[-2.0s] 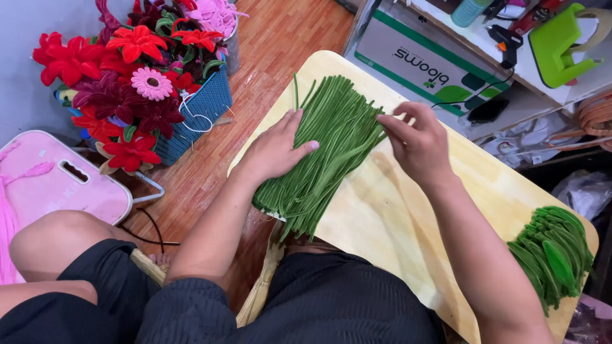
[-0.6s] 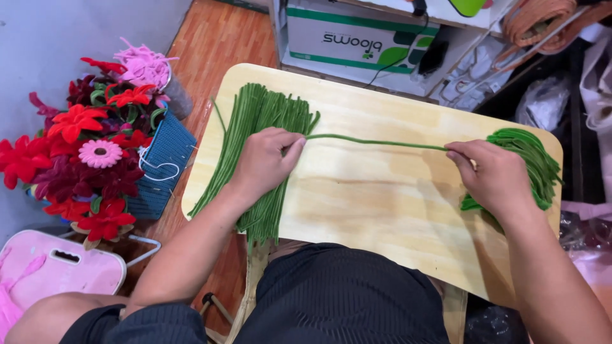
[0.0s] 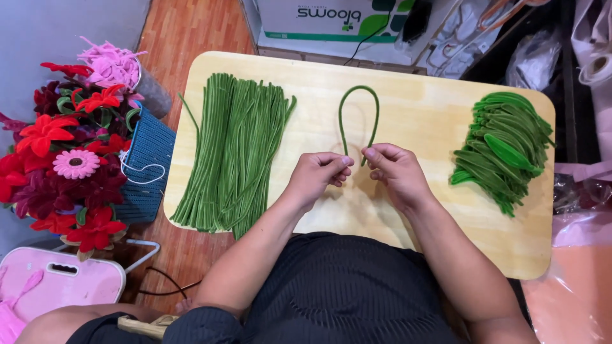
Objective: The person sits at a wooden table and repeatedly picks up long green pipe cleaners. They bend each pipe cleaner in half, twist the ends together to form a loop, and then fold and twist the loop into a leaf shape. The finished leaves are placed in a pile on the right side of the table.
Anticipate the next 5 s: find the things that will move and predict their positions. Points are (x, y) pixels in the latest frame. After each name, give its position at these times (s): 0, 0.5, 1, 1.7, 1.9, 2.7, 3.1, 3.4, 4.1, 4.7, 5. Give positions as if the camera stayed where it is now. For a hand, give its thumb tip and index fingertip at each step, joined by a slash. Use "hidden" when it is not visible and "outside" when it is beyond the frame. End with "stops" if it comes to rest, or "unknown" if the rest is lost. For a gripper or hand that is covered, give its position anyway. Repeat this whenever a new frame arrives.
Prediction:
green pipe cleaner: (360, 88) (358, 95) (357, 95) (344, 155) (342, 154) (335, 166) (336, 175) (333, 175) (338, 203) (340, 195) (345, 181)
green pipe cleaner: (196, 153) (196, 153) (196, 153) (196, 153) (196, 153) (196, 153) (196, 153) (196, 153) (191, 146) (179, 84) (356, 74)
left hand: (347, 160)/(352, 162) (354, 168)/(357, 171) (358, 170)/(359, 173) (331, 128)/(338, 133) (324, 122)/(331, 127) (326, 130)/(327, 136) (324, 135)/(321, 137) (323, 135)/(322, 130) (325, 130)/(325, 130) (338, 138)/(339, 141) (347, 144)/(345, 134)
right hand: (365, 150)/(364, 151) (358, 154)/(357, 156) (357, 156)/(353, 160) (342, 181)/(348, 188) (344, 181)/(348, 189) (337, 200)/(345, 209) (340, 204)/(349, 212) (333, 205)/(342, 212) (178, 137)/(189, 120) (173, 66)/(162, 59) (346, 55)/(342, 42)

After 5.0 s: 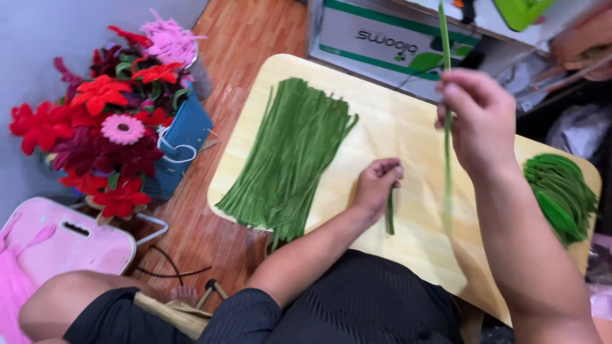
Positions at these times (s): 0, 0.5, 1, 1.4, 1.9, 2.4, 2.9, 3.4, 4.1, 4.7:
green pipe cleaner: (390, 205) (403, 188) (402, 185) (401, 184) (412, 195) (396, 195) (407, 204) (425, 209) (434, 211) (442, 208)
green pipe cleaner: (447, 110) (451, 258) (447, 255) (449, 259) (449, 223) (445, 209) (465, 218) (449, 233) (483, 207) (517, 190)
left hand: (402, 170)/(400, 161) (418, 166)/(410, 148) (418, 169)/(406, 164) (418, 174)/(406, 170) (430, 189)/(425, 174) (409, 169)/(415, 159) (442, 178)/(441, 188) (453, 205)/(451, 208) (460, 206)/(469, 203) (469, 206)/(471, 197)
right hand: (444, 90)/(442, 77) (437, 219)/(436, 204) (433, 216)/(431, 202) (432, 217)/(429, 204) (441, 190)/(447, 189) (448, 222)/(456, 196) (530, 191)/(516, 189) (453, 176)/(452, 165) (543, 164)/(529, 160) (602, 166)/(585, 167)

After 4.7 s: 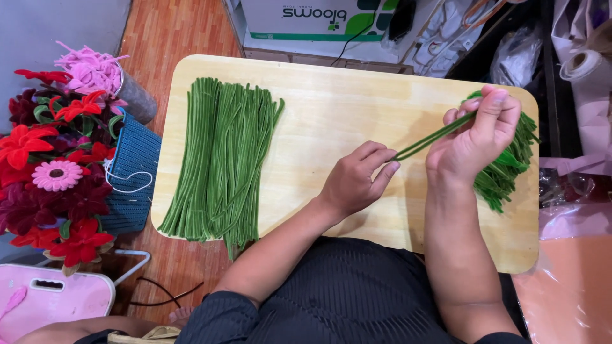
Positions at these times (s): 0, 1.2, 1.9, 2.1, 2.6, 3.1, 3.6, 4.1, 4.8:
green pipe cleaner: (371, 173) (347, 203) (348, 201) (345, 183) (354, 221) (392, 220) (354, 218) (355, 187) (385, 186)
green pipe cleaner: (435, 137) (380, 195) (383, 175) (379, 175) (355, 146) (363, 162) (368, 144) (379, 168) (377, 150)
left hand: (395, 165)/(395, 155) (358, 197)/(361, 202) (371, 170)/(374, 171) (374, 176)/(373, 174) (373, 168)/(374, 179) (374, 164)/(375, 163) (369, 165)/(366, 179) (372, 161)/(371, 166) (371, 156)/(370, 159)
right hand: (501, 93)/(488, 97) (377, 194)/(376, 196) (386, 173)/(379, 173) (381, 174)/(376, 172) (384, 170)/(383, 171) (386, 167)/(381, 170) (389, 168)/(383, 170) (387, 165)/(388, 169) (384, 137)/(381, 141)

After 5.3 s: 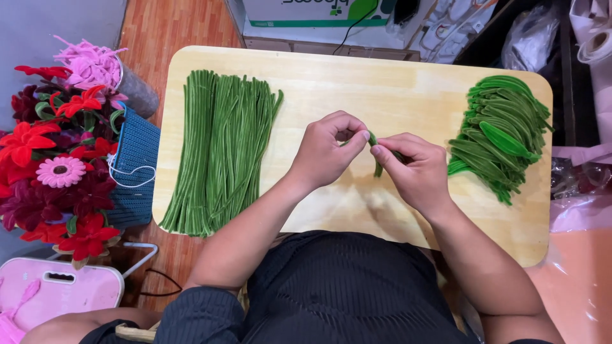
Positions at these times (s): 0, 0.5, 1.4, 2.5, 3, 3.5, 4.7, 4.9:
green pipe cleaner: (373, 140) (370, 156) (371, 143) (370, 165) (370, 160) (372, 162) (371, 157) (368, 160)
right hand: (374, 147)/(371, 143) (377, 148)/(377, 143) (372, 146)/(368, 141) (366, 157)/(364, 153) (368, 157)/(365, 153) (374, 168)/(369, 171) (372, 159)/(369, 153) (367, 163)/(364, 159)

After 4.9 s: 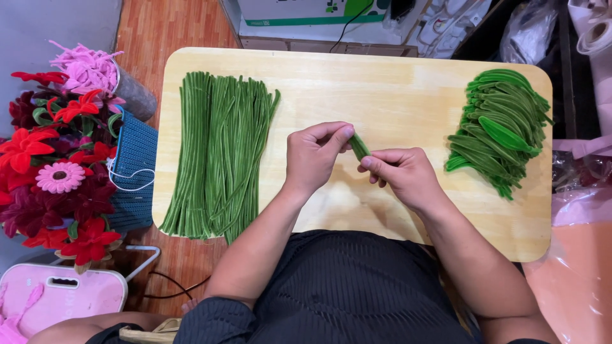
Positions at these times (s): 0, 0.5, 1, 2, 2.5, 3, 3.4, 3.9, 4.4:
green pipe cleaner: (367, 158) (363, 153) (366, 142) (352, 134) (349, 139) (339, 138) (340, 140) (343, 158) (344, 162)
green pipe cleaner: (365, 158) (361, 155) (365, 142) (350, 136) (348, 141) (338, 140) (339, 142) (343, 158) (344, 162)
left hand: (351, 128)/(353, 127) (337, 119)/(340, 116) (337, 120)/(334, 104) (361, 169)/(376, 129) (366, 158)/(378, 143) (360, 149)/(371, 134) (366, 151)/(376, 137) (366, 159)/(365, 155) (357, 162)/(349, 179)
right hand: (365, 161)/(361, 157) (371, 164)/(368, 164) (378, 160)/(375, 165) (378, 153)/(373, 145) (372, 161)/(366, 159) (373, 154)/(376, 138) (368, 152)/(369, 148) (368, 154)/(368, 158) (366, 162)/(366, 164)

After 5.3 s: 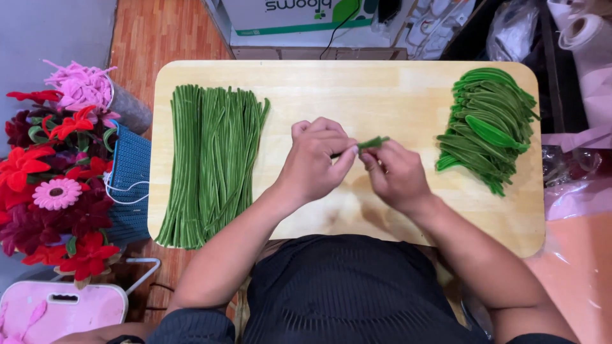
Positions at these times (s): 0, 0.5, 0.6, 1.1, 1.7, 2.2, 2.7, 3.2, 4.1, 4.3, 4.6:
green pipe cleaner: (344, 153) (347, 157) (339, 151) (345, 166) (337, 150) (345, 171) (337, 155) (337, 159) (346, 125) (340, 130) (338, 127)
green pipe cleaner: (344, 153) (347, 157) (339, 151) (345, 166) (337, 150) (345, 171) (337, 155) (337, 159) (344, 126) (338, 131) (336, 128)
left hand: (354, 148)/(357, 156) (358, 157)/(359, 167) (352, 145)/(354, 152) (358, 166)/(354, 177) (351, 143)/(350, 152) (365, 169)/(373, 173) (356, 152)/(361, 153) (355, 153)/(349, 160) (363, 140)/(370, 150) (362, 149)/(369, 142) (356, 139)/(362, 140)
right hand: (362, 155)/(364, 157) (365, 147)/(364, 162) (366, 144)/(363, 156) (374, 153)/(378, 163) (365, 142)/(365, 142) (356, 169)/(360, 174) (358, 147)/(358, 140) (367, 158)/(363, 161) (367, 152)/(355, 164) (362, 151)/(353, 170) (361, 151)/(350, 166)

